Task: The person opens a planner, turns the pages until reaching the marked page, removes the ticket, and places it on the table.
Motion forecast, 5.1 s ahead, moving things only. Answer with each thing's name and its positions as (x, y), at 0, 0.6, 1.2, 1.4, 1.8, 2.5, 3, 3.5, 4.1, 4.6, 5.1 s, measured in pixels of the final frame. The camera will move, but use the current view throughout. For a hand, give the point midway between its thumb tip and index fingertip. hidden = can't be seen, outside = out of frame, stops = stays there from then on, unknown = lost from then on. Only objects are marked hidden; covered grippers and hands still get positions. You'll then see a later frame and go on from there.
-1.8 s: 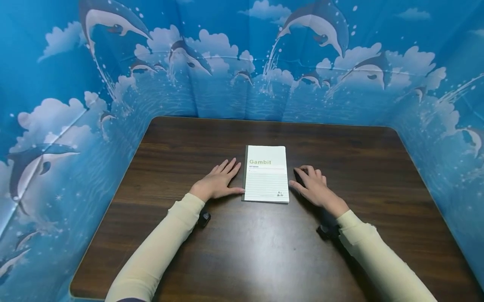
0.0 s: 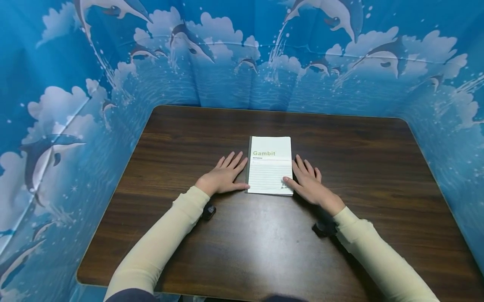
white Gambit notebook: (270, 164) (270, 164) (270, 164) (270, 164) (269, 161) (267, 162) (265, 165) (263, 163) (250, 162) (248, 163) (247, 165)
right hand: (282, 168) (285, 169) (285, 173) (284, 168) (278, 159) (271, 158) (260, 157) (245, 167) (233, 185) (232, 190) unknown

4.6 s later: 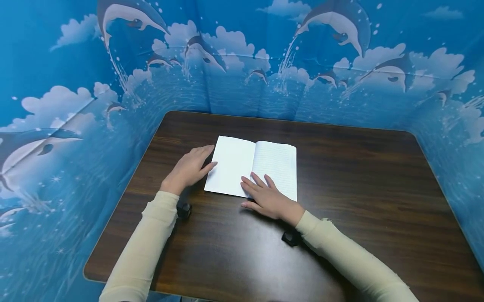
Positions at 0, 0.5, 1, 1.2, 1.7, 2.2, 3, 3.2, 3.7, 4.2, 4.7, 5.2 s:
left hand: (209, 154) (211, 169) stops

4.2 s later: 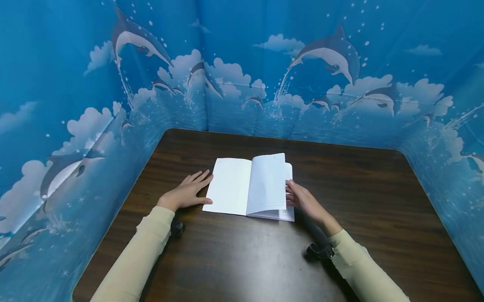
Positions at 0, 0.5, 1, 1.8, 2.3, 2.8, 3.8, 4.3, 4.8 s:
right hand: (280, 181) (275, 182) (271, 175) (264, 170) (258, 175) (240, 195) (234, 201) (236, 202) (283, 166)

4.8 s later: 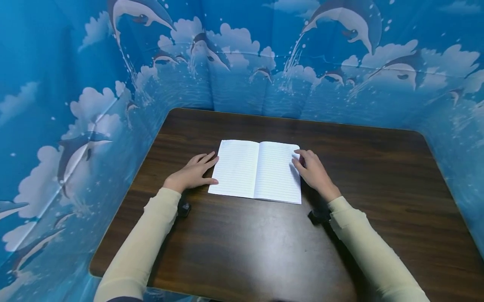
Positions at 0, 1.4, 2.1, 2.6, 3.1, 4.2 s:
right hand: (287, 155) (292, 156) (266, 155) (253, 158) (241, 169) (256, 167)

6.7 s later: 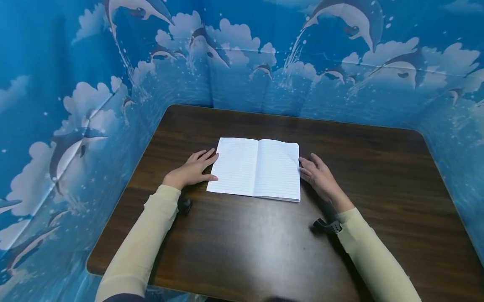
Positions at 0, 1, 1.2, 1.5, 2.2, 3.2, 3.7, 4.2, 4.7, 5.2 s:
right hand: (301, 157) (289, 165) (287, 164) (281, 160) (262, 162) (237, 176) (234, 180) (237, 181) (288, 161) (282, 164)

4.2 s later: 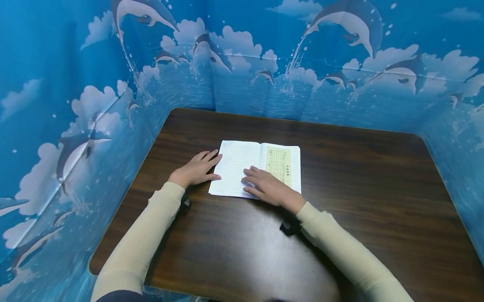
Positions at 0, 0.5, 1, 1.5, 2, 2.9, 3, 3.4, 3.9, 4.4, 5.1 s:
pale yellow ticket: (278, 167) (278, 167) (278, 170) (279, 171) (278, 171) (280, 168) (283, 166) (304, 161) (329, 167) (335, 174) (331, 179)
right hand: (239, 183) (289, 164) (284, 167) (281, 169) (281, 172) (284, 168) (287, 167) (309, 162) (333, 166) (339, 175) (338, 176)

